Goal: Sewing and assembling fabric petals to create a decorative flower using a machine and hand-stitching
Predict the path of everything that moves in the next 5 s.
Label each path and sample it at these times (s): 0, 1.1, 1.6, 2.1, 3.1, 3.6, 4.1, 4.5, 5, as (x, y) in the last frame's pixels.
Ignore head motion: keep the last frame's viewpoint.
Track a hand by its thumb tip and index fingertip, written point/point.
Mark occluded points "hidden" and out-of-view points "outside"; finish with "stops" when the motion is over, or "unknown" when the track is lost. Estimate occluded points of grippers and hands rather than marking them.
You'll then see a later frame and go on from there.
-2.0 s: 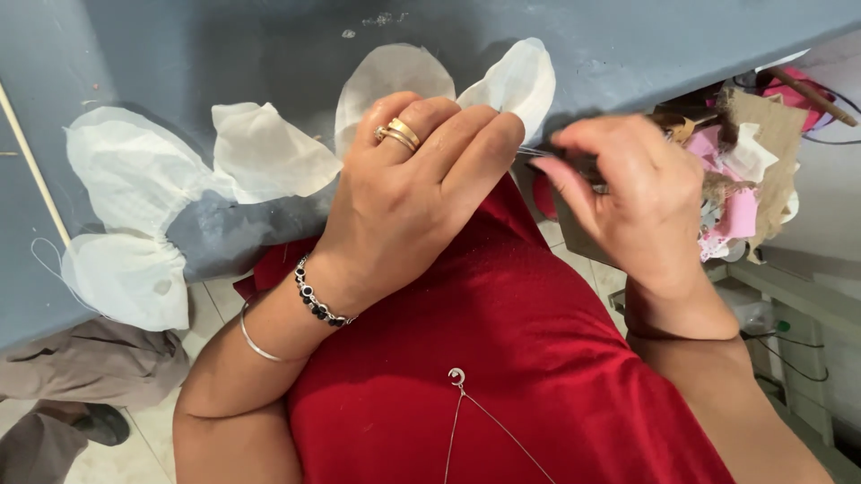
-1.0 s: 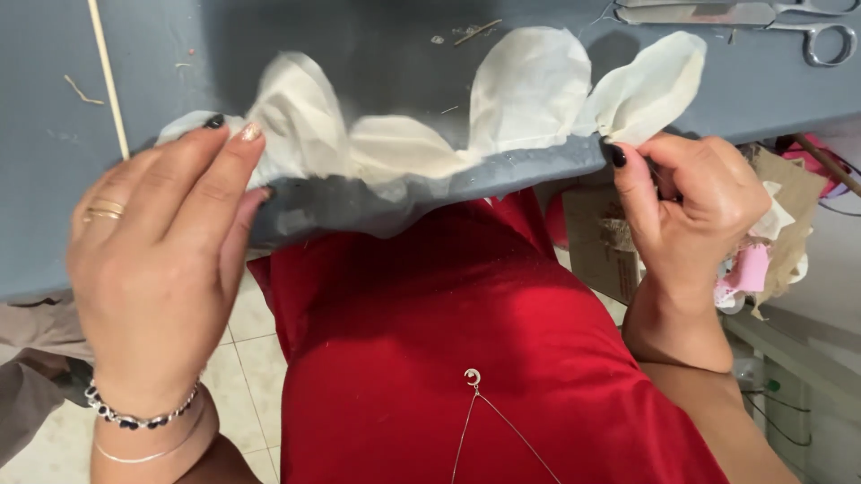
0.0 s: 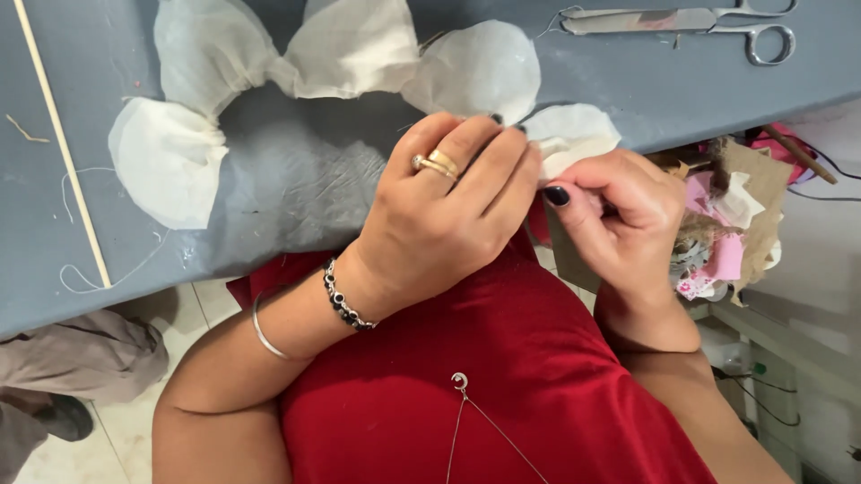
string of white fabric petals: (352, 51) (387, 78) (363, 81) (371, 57) (376, 82) (370, 122) (357, 84) (356, 102) (347, 90)
left hand: (520, 144)/(522, 155) (403, 148)/(425, 124) (309, 94)/(334, 49) (509, 224)/(491, 122) (447, 200)/(401, 120) (288, 151)/(349, 138) (382, 159)/(410, 129) (358, 163)/(389, 162) (357, 161)/(391, 161)
right hand: (559, 182)/(559, 180) (586, 152)/(585, 151) (559, 171)/(564, 172) (562, 180)/(563, 176) (603, 169)/(605, 167) (606, 156)/(608, 159) (601, 170)/(604, 167) (601, 165)/(604, 166) (581, 174)/(584, 172)

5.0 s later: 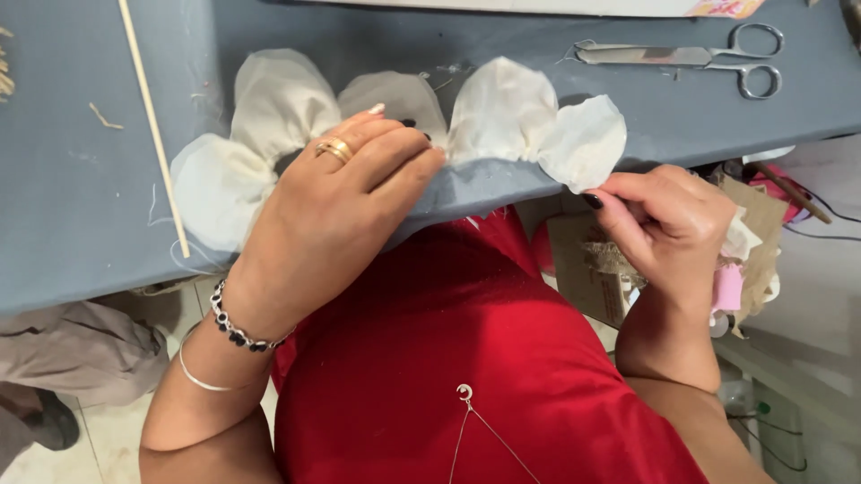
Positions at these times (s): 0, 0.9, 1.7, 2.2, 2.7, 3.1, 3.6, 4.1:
string of white fabric petals: (393, 100) (405, 100) (416, 109) (411, 109) (419, 106) (426, 107) (405, 101) (425, 99)
left hand: (401, 157)/(432, 158) (580, 152)/(589, 154) (561, 156)/(551, 187) (557, 144)/(550, 178) (407, 181)/(434, 149) (391, 155)/(407, 135) (407, 139)/(421, 126) (406, 144)/(432, 128)
right hand: (594, 187)/(597, 185) (593, 185)/(600, 186) (600, 197)/(604, 201) (625, 195)/(630, 203) (633, 139)/(639, 141) (704, 108)/(719, 108) (470, 176)/(458, 138) (498, 93)/(476, 106)

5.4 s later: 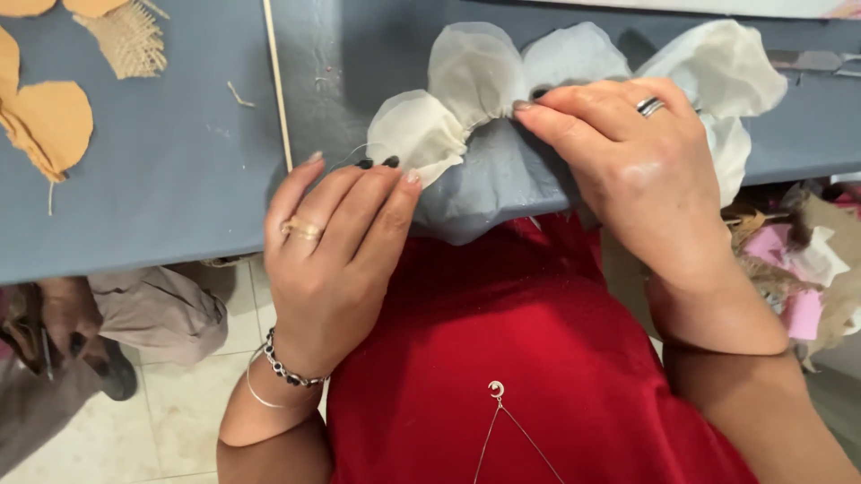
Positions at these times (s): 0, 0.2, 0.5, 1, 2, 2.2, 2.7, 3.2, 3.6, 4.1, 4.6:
string of white fabric petals: (576, 59) (564, 63) (562, 76) (550, 95) (574, 89) (578, 87) (590, 81) (577, 80) (583, 115) (577, 53) (560, 106)
left hand: (397, 192)/(415, 182) (424, 204)/(412, 167) (458, 237)/(411, 169) (396, 213)/(426, 205) (455, 313)/(476, 319) (489, 333)/(499, 336) (485, 326)/(485, 317) (469, 221)/(451, 183) (375, 175)/(405, 168) (285, 192)/(278, 162) (428, 216)/(451, 170)
right hand: (556, 110)/(527, 117) (511, 141)/(500, 131) (466, 208)/(463, 199) (471, 226)/(457, 199) (479, 208)/(464, 210) (466, 206)/(462, 205) (469, 186)/(464, 187) (654, 96)/(616, 94) (635, 109)/(619, 124) (581, 111)/(564, 119) (566, 125)/(540, 133)

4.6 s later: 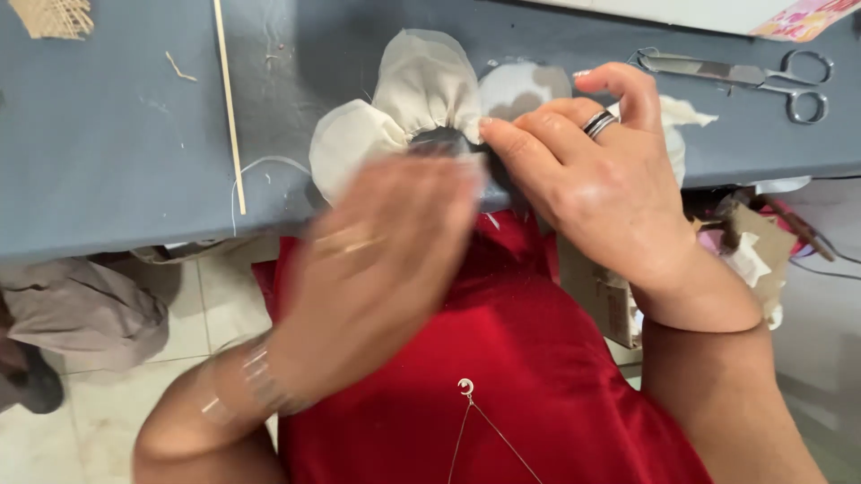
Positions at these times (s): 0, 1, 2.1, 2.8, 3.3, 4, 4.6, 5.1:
string of white fabric petals: (518, 89) (536, 83) (504, 87) (500, 73) (489, 77) (505, 62) (490, 67) (492, 64)
left hand: (386, 194)/(410, 146) (495, 211)/(458, 115) (560, 216)/(525, 120) (559, 223)/(528, 109) (594, 236)/(606, 134) (615, 219)/(610, 118) (597, 222)/(597, 126) (594, 224)/(601, 120)
right hand: (524, 107)/(499, 116) (567, 129)/(548, 117) (639, 157)/(614, 149) (603, 168)/(574, 148) (634, 182)/(633, 170) (670, 131)/(640, 142) (677, 155)/(660, 166) (665, 139)/(626, 146)

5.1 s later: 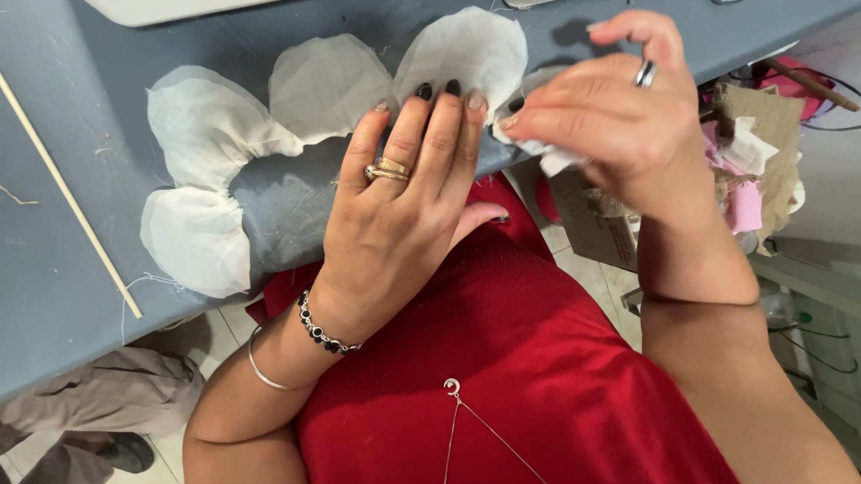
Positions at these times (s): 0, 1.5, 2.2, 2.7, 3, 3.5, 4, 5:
string of white fabric petals: (328, 86) (264, 101) (223, 140) (203, 138) (208, 145) (148, 229) (133, 233) (152, 221)
metal scissors: outside outside outside outside outside (572, 280) (503, 246) (500, 241)
left hand: (515, 207)/(471, 104) (473, 154)/(494, 130) (469, 162)/(477, 187) (431, 235)/(447, 226) (404, 266)/(411, 239) (430, 257)/(439, 244) (434, 261)/(449, 249) (431, 262)/(456, 253)
right hand: (541, 109)/(509, 123) (555, 145)/(564, 143) (659, 125)/(634, 86) (743, 5)/outside (759, 28)/outside (679, 370)/(626, 279) (608, 322)/(586, 262) (592, 307)/(575, 246)

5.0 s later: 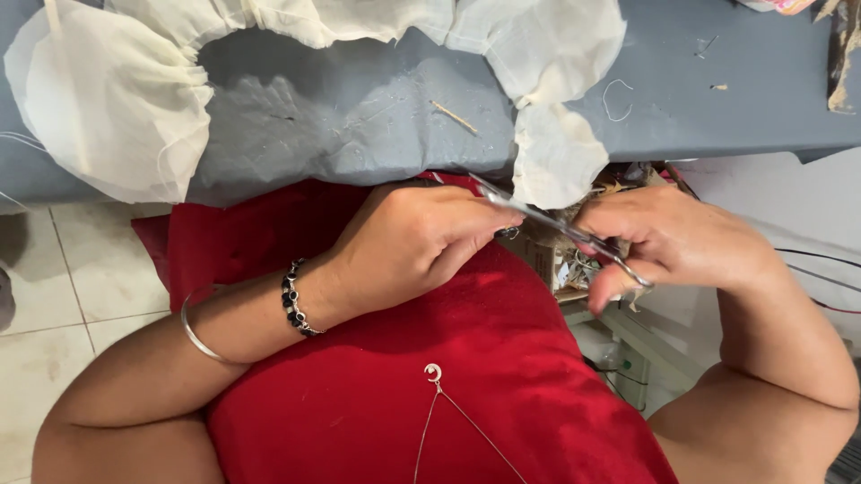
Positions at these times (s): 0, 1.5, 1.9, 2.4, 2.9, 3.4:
string of white fabric petals: (366, 19) (367, 9) outside outside outside (462, 58)
metal scissors: (558, 226) (545, 233) (569, 261) (780, 105) (803, 98) hidden
left hand: (491, 224)/(517, 224) (487, 232)/(503, 232) (489, 254)/(494, 246) (231, 313)/(189, 318) (215, 257)/(148, 209) (231, 255)/(265, 233)
right hand: (600, 312)/(589, 254) (568, 314)/(570, 241) (598, 325)/(598, 246) (693, 198)/(722, 126) (528, 226)/(565, 150) (698, 86)/(654, 122)

